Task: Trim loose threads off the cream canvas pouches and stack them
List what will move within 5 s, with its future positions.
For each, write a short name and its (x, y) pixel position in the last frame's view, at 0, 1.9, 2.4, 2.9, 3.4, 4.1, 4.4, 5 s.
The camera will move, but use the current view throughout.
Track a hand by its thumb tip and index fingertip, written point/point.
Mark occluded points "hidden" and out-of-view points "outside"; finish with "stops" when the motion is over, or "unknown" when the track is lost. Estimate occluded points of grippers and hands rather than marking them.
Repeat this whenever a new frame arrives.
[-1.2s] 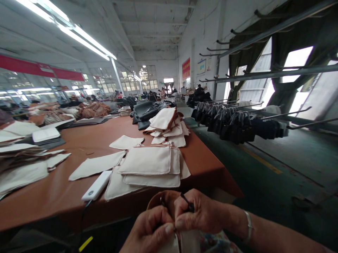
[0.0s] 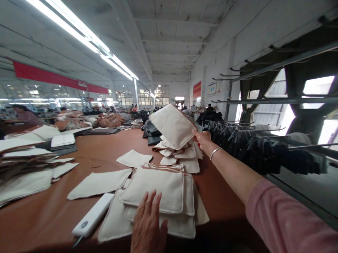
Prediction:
cream canvas pouch: (173, 126) (180, 135) stops
cream canvas pouch: (155, 189) outside outside outside outside outside outside outside
left hand: (158, 219)/(161, 195) outside outside outside outside outside outside outside
right hand: (189, 130)/(190, 131) outside outside outside outside outside outside outside

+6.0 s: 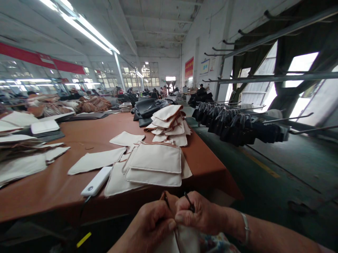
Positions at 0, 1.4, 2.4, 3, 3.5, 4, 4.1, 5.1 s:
cream canvas pouch: (178, 237) (177, 245) (185, 247) (188, 249) (184, 252) (193, 231) (191, 239) (165, 238)
black thread snips: (190, 202) (193, 197) (191, 201) (192, 200) (190, 203) (207, 175) (204, 177) (186, 195)
left hand: (177, 219)/(166, 234) (173, 221)/(173, 238) (167, 228)/(175, 231) (165, 237)/(174, 245) (184, 229)/(171, 245) (167, 232)/(151, 243) (178, 233)/(166, 243) (169, 244)/(168, 235)
right hand: (176, 223)/(190, 225) (181, 220)/(186, 225) (185, 233)/(181, 238) (189, 232)/(181, 231) (183, 235)/(182, 233) (201, 194)/(200, 194) (190, 216)/(186, 205) (180, 218)/(173, 208)

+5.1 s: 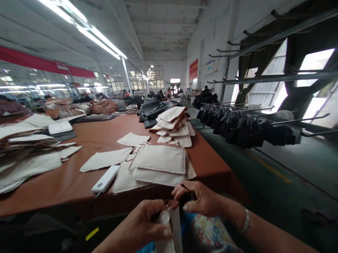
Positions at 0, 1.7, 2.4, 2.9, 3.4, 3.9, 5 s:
cream canvas pouch: (169, 231) (185, 229) (180, 233) (187, 228) (186, 226) (189, 227) (193, 232)
black thread snips: (189, 192) (189, 196) (192, 194) (195, 192) (197, 200) (195, 193) (196, 198)
left hand: (173, 234)/(171, 228) (177, 212)/(174, 220) (184, 206)/(175, 228) (184, 216)/(172, 230) (180, 212)/(174, 224) (175, 217)/(171, 209) (176, 222)/(180, 229)
right hand: (183, 213)/(177, 204) (180, 217)/(181, 210) (188, 221)/(186, 226) (187, 200)/(190, 213) (186, 215)/(191, 219) (185, 212)/(187, 221) (191, 215)/(195, 223)

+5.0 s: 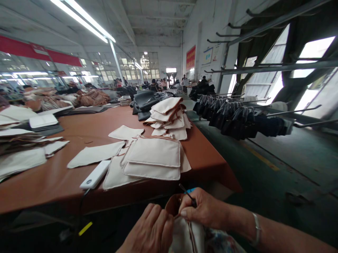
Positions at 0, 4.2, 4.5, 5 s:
cream canvas pouch: (185, 234) (162, 103) stops
cream canvas pouch: (155, 152) (161, 230) outside outside
black thread snips: (189, 196) (180, 212) outside (204, 226)
left hand: (166, 224)/(171, 230) outside/(145, 247) outside outside
right hand: (183, 215)/(187, 223) (158, 242)/(164, 237) outside outside

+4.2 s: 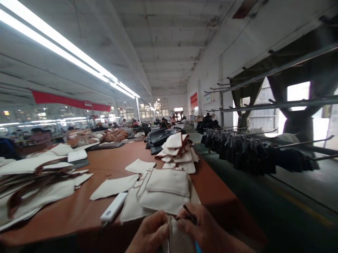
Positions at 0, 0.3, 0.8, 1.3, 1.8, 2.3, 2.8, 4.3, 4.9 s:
cream canvas pouch: (178, 238) outside outside outside (191, 233) (187, 223) (187, 225) (187, 216) (186, 218)
black thread snips: (190, 214) (193, 245) (206, 227) (205, 222) (199, 205) (193, 204) (193, 205) (193, 200) (195, 201)
left hand: (170, 227)/(170, 237) (186, 252)/(182, 252) outside (195, 245)/outside (192, 224)/(183, 234) (186, 211)/(187, 222) (188, 212)/(183, 228) (184, 205)/(180, 220) (183, 210)/(175, 220)
right hand: (177, 227)/(181, 232) (189, 246)/(186, 243) (194, 242)/(198, 252) (196, 240)/(198, 247) (190, 216)/(194, 223) (187, 217)/(189, 219) (188, 218)/(187, 218) (186, 208)/(193, 217) (189, 204)/(192, 212)

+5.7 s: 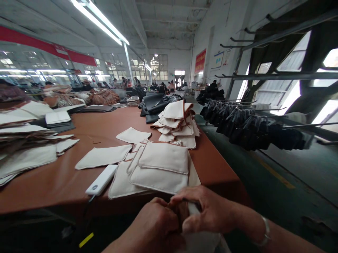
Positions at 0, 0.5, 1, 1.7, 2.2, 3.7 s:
cream canvas pouch: (196, 239) (165, 230) (174, 234) (181, 231) (183, 237) (180, 237)
black thread snips: (205, 191) (193, 194) (191, 215) (190, 198) (187, 200) (199, 225)
left hand: (182, 245)/(166, 249) (153, 242)/(152, 225) (176, 226)/(172, 235) (182, 222)/(174, 232) (181, 220)/(175, 227) (181, 214)/(174, 234)
right hand: (187, 237)/(178, 209) (176, 220)/(178, 215) (181, 227)/(181, 226) (180, 211)/(183, 218) (180, 228)/(183, 223) (193, 238)/(187, 238)

